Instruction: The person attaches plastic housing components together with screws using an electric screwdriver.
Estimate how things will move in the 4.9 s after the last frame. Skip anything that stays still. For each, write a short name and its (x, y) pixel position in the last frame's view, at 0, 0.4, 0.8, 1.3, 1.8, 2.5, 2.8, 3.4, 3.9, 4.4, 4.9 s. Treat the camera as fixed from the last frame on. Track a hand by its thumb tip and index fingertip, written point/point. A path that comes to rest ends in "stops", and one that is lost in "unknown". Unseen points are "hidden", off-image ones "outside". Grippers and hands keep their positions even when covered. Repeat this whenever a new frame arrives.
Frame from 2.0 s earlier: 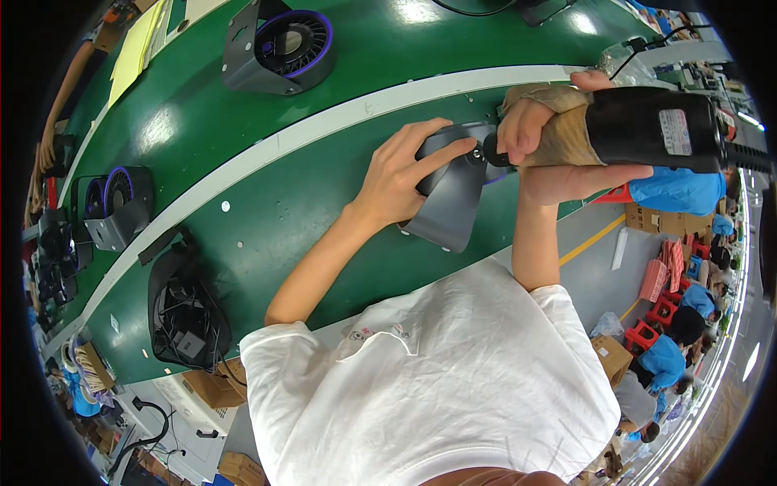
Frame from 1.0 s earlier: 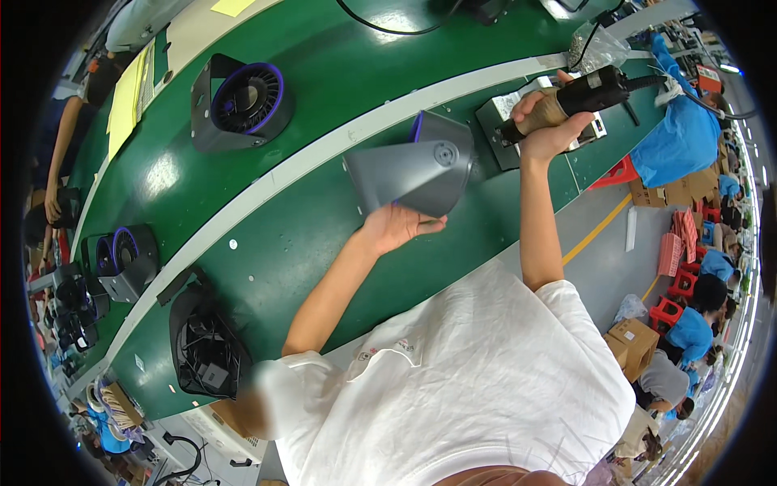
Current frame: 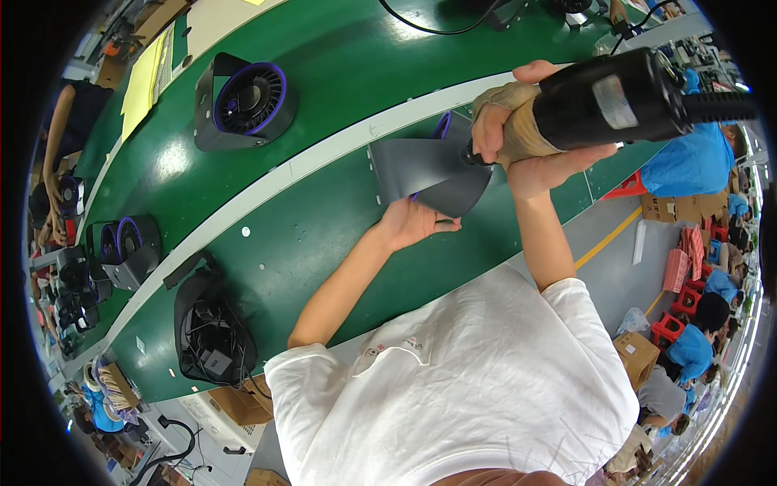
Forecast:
black electric screwdriver with taped grip: (571, 109) (603, 130) (578, 139) (562, 146) (578, 145) (577, 99) (587, 96) (563, 109) (588, 113) (622, 122) (588, 115)
gray fan housing with purple ring and bracket: (433, 170) (418, 116) (323, 46) stops
gray fan housing with purple ring and bracket: hidden outside outside outside (441, 5) (442, 173) (445, 173) (445, 175) (452, 165) (445, 151) (446, 156)
left hand: (418, 170)/(459, 187) (393, 108)/(408, 112) outside outside (410, 1)/outside (440, 178)/(451, 144) (446, 173)/(456, 138) (446, 170)/(455, 133) (433, 153)/(465, 170) (428, 155)/(468, 175) (435, 161)/(469, 175)
right hand: (630, 158)/(508, 60) (640, 169)/(576, 90) (599, 164)/(553, 117) (582, 167)/(537, 128) (603, 160)/(556, 116) (619, 121)/(567, 68) (650, 137)/(550, 41) (617, 157)/(507, 71) (604, 130)/(586, 74) (668, 165)/(604, 61) (642, 159)/(546, 60)

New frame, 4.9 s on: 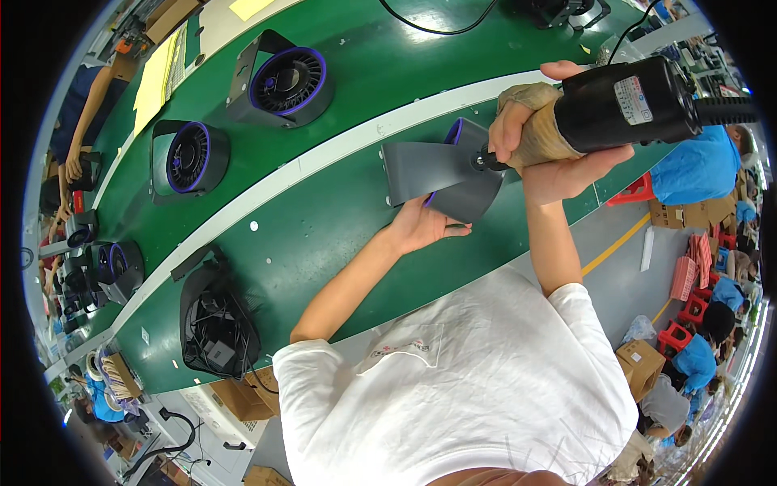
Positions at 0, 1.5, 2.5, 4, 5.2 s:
black electric screwdriver with taped grip: (585, 117) (567, 125) (555, 113) (563, 128) (568, 142)
gray fan housing with purple ring and bracket: (444, 173) (447, 176) (430, 171) (286, 87) (286, 87)
gray fan housing with purple ring and bracket: hidden hidden hidden outside (441, 34)
left hand: (433, 178)/(469, 191) (433, 179)/(470, 193) (434, 172)/(429, 172) (272, 55)/(257, 43) (401, 19)/(397, 6)
right hand: (647, 161)/(536, 62) (633, 172)/(499, 81) (625, 153)/(479, 68) (585, 145)/(538, 105) (546, 149)/(547, 118)

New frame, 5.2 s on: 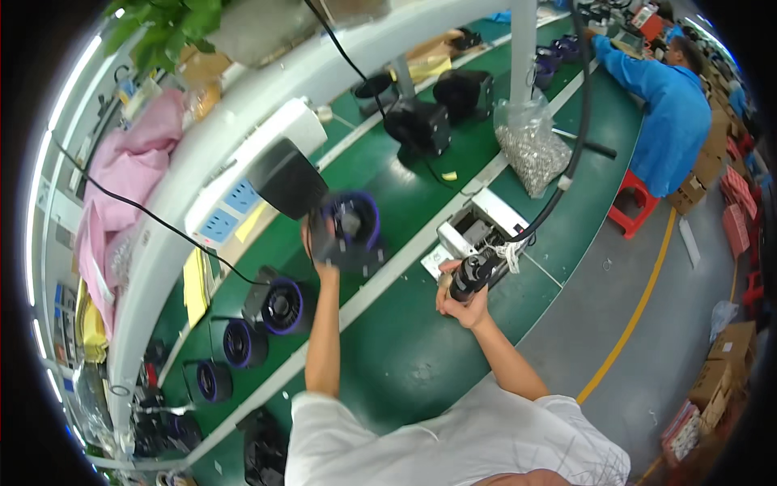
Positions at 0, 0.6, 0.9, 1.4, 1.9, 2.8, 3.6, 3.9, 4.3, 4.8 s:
black electric screwdriver with taped grip: (471, 276) (481, 221) (475, 229) (378, 271) (347, 298) (354, 282) (472, 220) (450, 223) (385, 269) (397, 273)
gray fan housing with purple ring and bracket: (346, 231) (365, 346) (370, 353) (376, 348) (375, 351) (379, 343) (398, 323) stops
left hand: (326, 221)/(318, 211) (376, 342)/(366, 324) (383, 346)/(370, 327) (390, 341)/(374, 318) (389, 340)/(373, 316) (395, 336)/(381, 311) (395, 324)/(429, 327) (398, 326)/(433, 330) stops
right hand: (444, 301)/(445, 265) (440, 224)/(454, 197) (442, 229)/(451, 204) (353, 276)/(350, 231) (333, 309)/(323, 267) (338, 301)/(332, 265) (441, 227)/(452, 202) (420, 234)/(428, 203) (361, 284)/(359, 239) (375, 299)/(367, 261)

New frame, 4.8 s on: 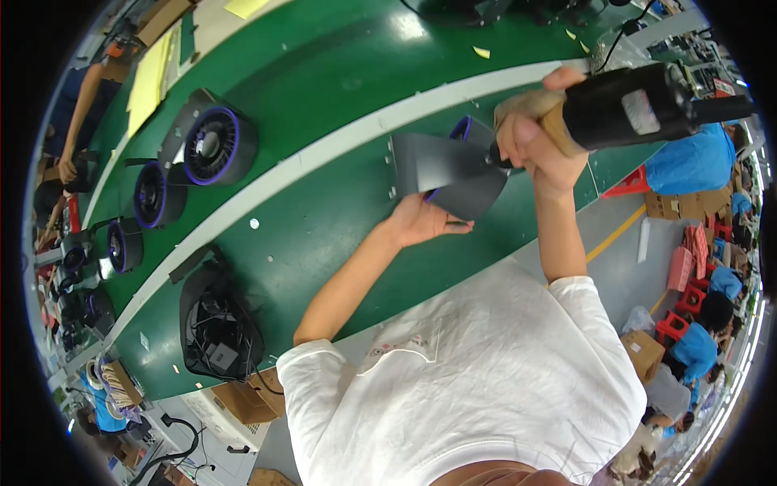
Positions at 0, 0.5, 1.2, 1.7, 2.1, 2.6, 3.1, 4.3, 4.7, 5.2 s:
black electric screwdriver with taped grip: (589, 115) (582, 120) (557, 161) (581, 153) (601, 113) (605, 106) (607, 106) (586, 86) (617, 93) (596, 91)
gray fan housing with purple ring and bracket: (449, 170) (371, 79) (296, 65) stops
gray fan housing with purple ring and bracket: hidden outside outside outside (436, 137) (460, 181) (466, 171) (470, 164) (472, 157) (456, 146)
left hand: (434, 172)/(471, 187) (336, 77)/(345, 82) outside outside (406, 135)/(414, 108) (449, 166)/(472, 148) (460, 174)/(473, 141) (469, 165)/(483, 127) (467, 147)/(451, 106) (442, 150)/(482, 170)
right hand: (520, 126)/(539, 73) (543, 125)/(556, 99) (518, 155)/(538, 131) (549, 150)/(557, 125) (575, 89)/(591, 86) (569, 87)/(589, 75) (580, 85)/(601, 83) (642, 133)/(543, 44) (659, 141)/(594, 53) (627, 111)/(593, 66)

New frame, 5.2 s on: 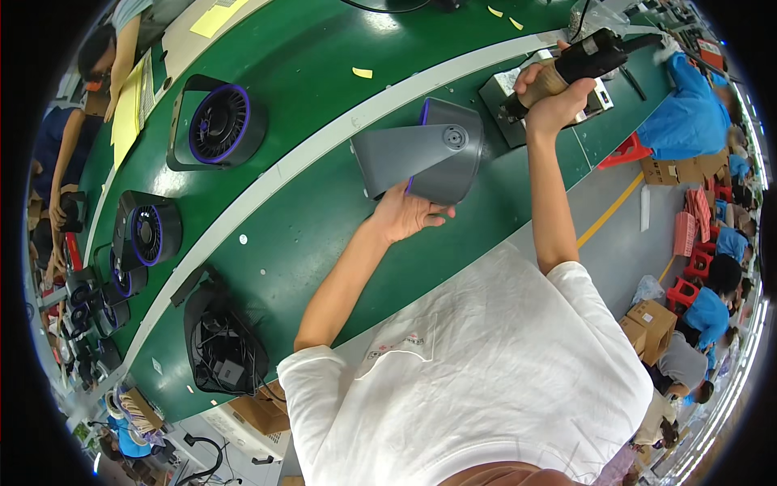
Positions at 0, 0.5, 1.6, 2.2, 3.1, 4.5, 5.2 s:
black electric screwdriver with taped grip: (567, 73) (570, 66) (558, 88) (556, 122) (571, 88) (612, 74) (613, 63)
gray fan housing with purple ring and bracket: (421, 154) (423, 152) (309, 66) (212, 103) stops
gray fan housing with purple ring and bracket: outside outside outside outside (415, 143) (431, 156) (441, 146)
left hand: (408, 160)/(453, 175) (412, 160)/(455, 176) (258, 72)/(265, 79) outside (404, 134)/(397, 98) (423, 140)/(409, 107) (421, 149)/(463, 169)
right hand: (606, 93)/(562, 43) (649, 107)/(525, 5) (594, 105)/(533, 67) (588, 134)/(526, 98) (542, 67)/(565, 52) (562, 61)/(584, 37) (578, 45)/(596, 14)

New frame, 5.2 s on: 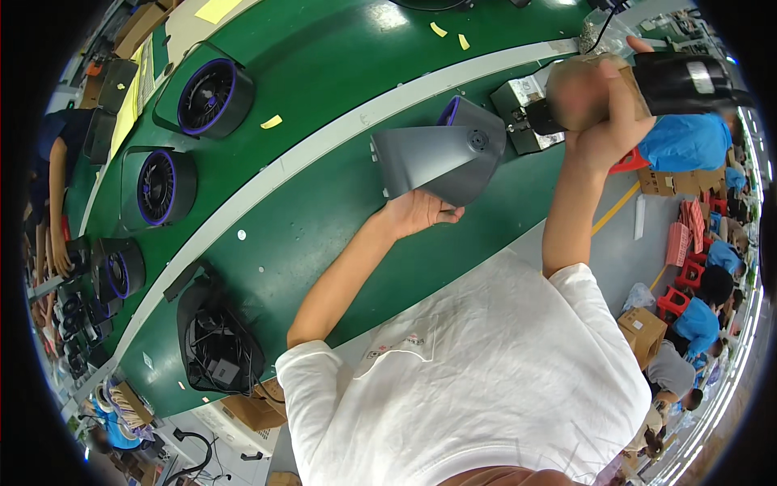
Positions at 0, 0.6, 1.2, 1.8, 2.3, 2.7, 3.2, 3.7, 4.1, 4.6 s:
black electric screwdriver with taped grip: (631, 87) (584, 85) (582, 111) (565, 127) (603, 117) (578, 88) (597, 72) (580, 76) (610, 76) (585, 70)
gray fan housing with purple ring and bracket: (441, 156) (437, 156) (334, 61) (278, 65) stops
gray fan housing with purple ring and bracket: outside outside outside outside (442, 6) (465, 158) (468, 164) (469, 159) (462, 142) (450, 147)
left hand: (420, 159)/(463, 181) (423, 161)/(460, 181) (293, 52)/(302, 67) outside (381, 11)/outside (441, 161)/(457, 127) (459, 165)/(476, 128) (457, 161)/(476, 123) (443, 130)/(433, 108) (428, 152)/(468, 167)
right hand: (597, 66)/(617, 34) (527, 80)/(549, 38) (557, 103)/(568, 86) (534, 123)/(548, 102) (578, 98)/(590, 86) (548, 75)/(564, 62) (554, 67)/(564, 27) (520, 74)/(532, 44) (571, 59)/(585, 44) (561, 55)/(570, 42)

